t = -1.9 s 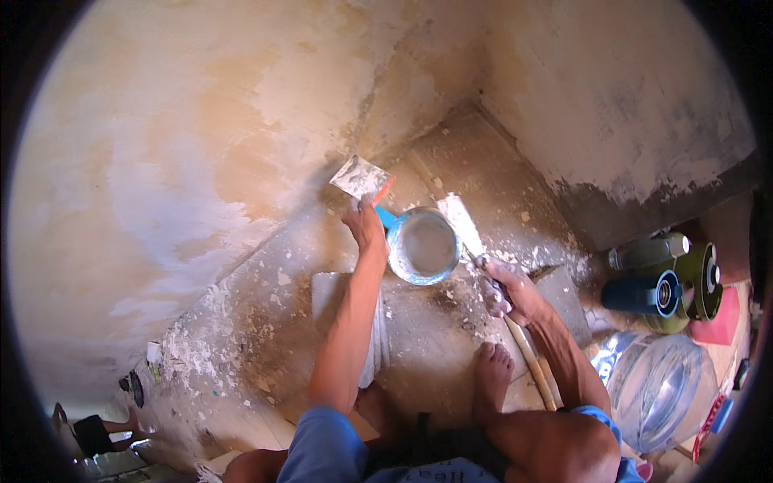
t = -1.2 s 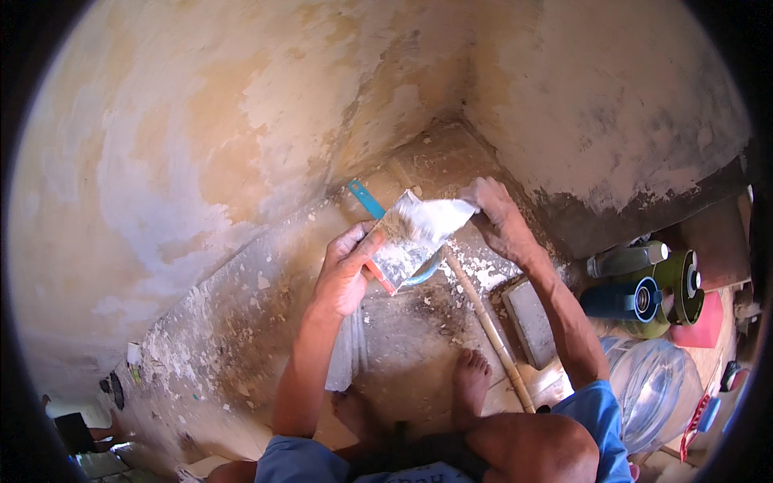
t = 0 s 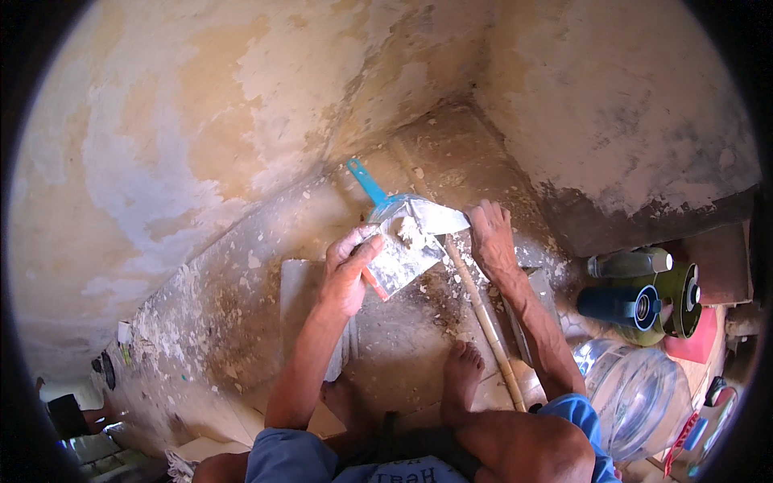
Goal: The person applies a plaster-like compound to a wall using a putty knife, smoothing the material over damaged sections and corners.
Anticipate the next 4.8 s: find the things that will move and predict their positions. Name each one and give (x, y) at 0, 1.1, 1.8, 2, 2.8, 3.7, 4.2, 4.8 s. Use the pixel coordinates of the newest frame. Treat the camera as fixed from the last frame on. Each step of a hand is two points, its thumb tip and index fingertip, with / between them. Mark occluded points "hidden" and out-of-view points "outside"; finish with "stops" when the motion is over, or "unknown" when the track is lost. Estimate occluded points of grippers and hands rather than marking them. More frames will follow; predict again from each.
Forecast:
flat metal scraper with orange edge: (399, 256) (431, 268) (430, 258) (449, 264) (511, 254) (508, 233) (530, 291) (536, 316)
putty knife with handle: (449, 220) (464, 237) (444, 216) (420, 218) (370, 233) (340, 258) (376, 248) (379, 226)
left hand: (378, 241)/(383, 231) (404, 252)/(409, 245) (406, 259)/(413, 251) (430, 267)/(435, 261) (388, 265)/(380, 251) (351, 288)/(345, 272) (370, 269)/(361, 253) (377, 198)/(368, 210)
right hand: (470, 225)/(466, 215) (461, 247)/(458, 228) (451, 265)/(458, 253) (437, 288)/(449, 256) (509, 271)/(505, 256) (516, 253)/(508, 235) (532, 306)/(531, 291) (541, 331)/(536, 314)

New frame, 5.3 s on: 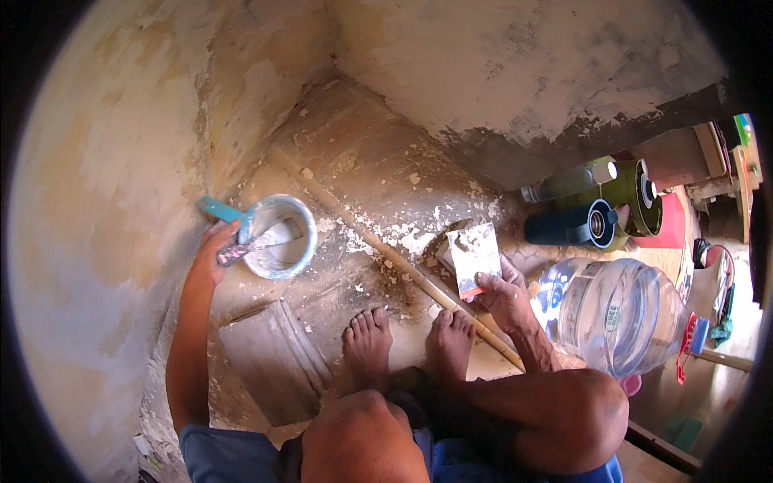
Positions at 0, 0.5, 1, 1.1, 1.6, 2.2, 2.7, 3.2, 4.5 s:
flat metal scraper with orange edge: (475, 258) (475, 244) (430, 228) (417, 211) (415, 159) (447, 143) (494, 164) (438, 148) (436, 142)
left hand: (233, 223)/(241, 219) (227, 254)/(216, 225) (430, 239)/(431, 247) (424, 213)/(426, 210) (421, 163)/(413, 167) (453, 149)/(449, 147) (505, 185)/(487, 166) (443, 151)/(439, 149) (438, 145)/(441, 148)
right hand: (484, 277)/(478, 255) (484, 262)/(475, 245) (443, 264)/(427, 261) (454, 276)/(442, 277) (426, 343)/(422, 337) (431, 333)/(426, 331) (439, 331)/(439, 325) (434, 331)/(427, 333) (434, 329)/(428, 330)

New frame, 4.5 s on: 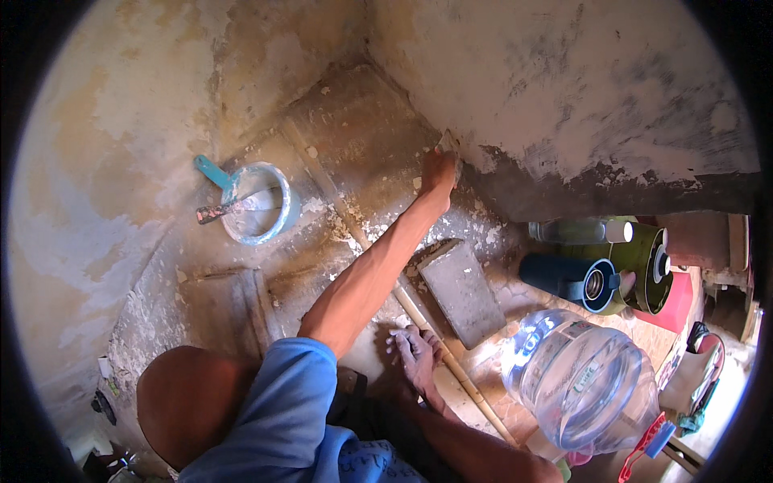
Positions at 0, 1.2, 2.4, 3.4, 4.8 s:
flat metal scraper with orange edge: (449, 150) (436, 162) (445, 147) (457, 189) (449, 180)
left hand: (451, 154)/(454, 158) (428, 153)/(429, 155) (439, 144)/(438, 145) (447, 187)/(448, 188) (441, 172)/(437, 175)

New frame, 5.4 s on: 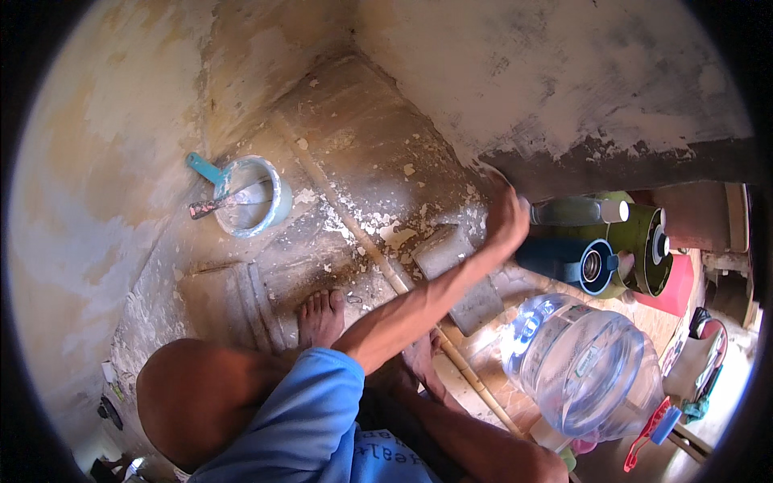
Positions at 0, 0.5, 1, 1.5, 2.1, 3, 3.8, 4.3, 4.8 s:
flat metal scraper with orange edge: (498, 178) (473, 175) (479, 165) (467, 175) (478, 163) (463, 167) (496, 160) (460, 141) (498, 156)
left hand: (521, 198)/(508, 181) (466, 163)/(463, 166) (471, 154)/(470, 155) (459, 175)/(459, 179) (474, 156)/(476, 162) (455, 160)/(461, 161) (501, 153)/(500, 161) (461, 127)/(459, 128) (498, 164)/(492, 175)
right hand: (400, 331)/(408, 325) (411, 320)/(403, 321) stops

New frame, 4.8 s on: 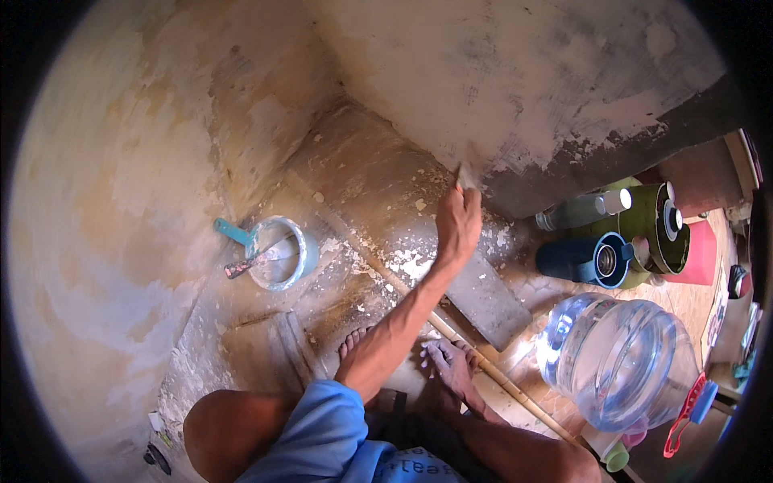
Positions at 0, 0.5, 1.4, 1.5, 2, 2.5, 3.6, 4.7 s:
flat metal scraper with orange edge: (467, 178) (460, 154) (449, 156) (468, 170) (465, 158) (493, 208) (544, 230) (310, 132)
left hand: (469, 185)/(468, 197) (474, 165)/(445, 147) (459, 174)/(446, 153) (466, 190)/(454, 164) (484, 176)/(458, 153) (497, 220)/(484, 199) (544, 265)/(529, 225) (278, 128)/(280, 131)
right hand: (432, 347)/(426, 348) (431, 350)/(425, 348) (435, 345)/(429, 348) (433, 347)/(427, 349) (435, 352)/(434, 347) (439, 354)/(439, 346) (436, 344)/(429, 345) (444, 300)/(435, 298)

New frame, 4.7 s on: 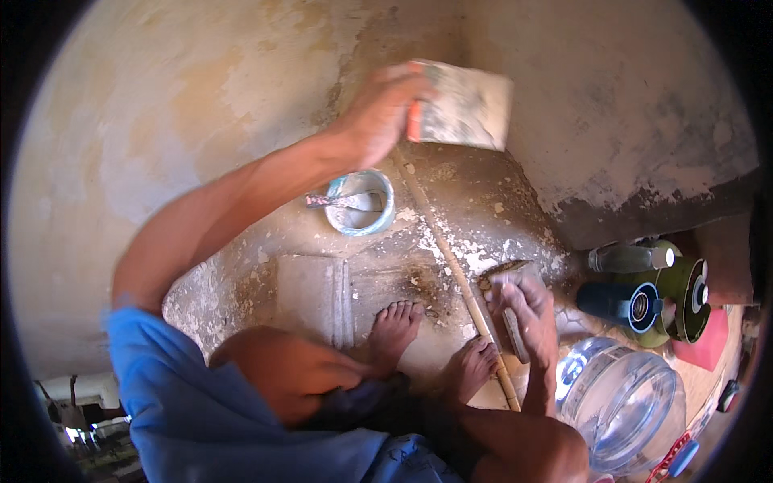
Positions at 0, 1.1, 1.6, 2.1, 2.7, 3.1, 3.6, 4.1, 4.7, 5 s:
flat metal scraper with orange edge: (459, 106) (284, 212) (303, 192) (315, 196) (332, 215) (319, 216) (324, 224) (388, 208) (546, 135) (697, 117)
putty knife with handle: (338, 200) (358, 204) (366, 188) (377, 204) (413, 171) (405, 202) (371, 208) stops
left hand: (437, 91)/(431, 95) (270, 227)/(273, 217) (290, 206)/(291, 198) (302, 214)/(301, 199) (309, 219)/(316, 208) (298, 222)/(302, 210) (308, 235)/(315, 229) (367, 217)/(388, 216) (404, 273)/(411, 271) (404, 286)/(411, 276)
right hand: (507, 288)/(496, 287) (379, 206)/(373, 192) (420, 225)/(415, 205) (419, 245)/(421, 221) (436, 213)/(432, 189) (459, 212)/(440, 196) (378, 209)/(394, 199) (378, 240)/(394, 187) (530, 168)/(524, 103) (679, 165)/(681, 64)

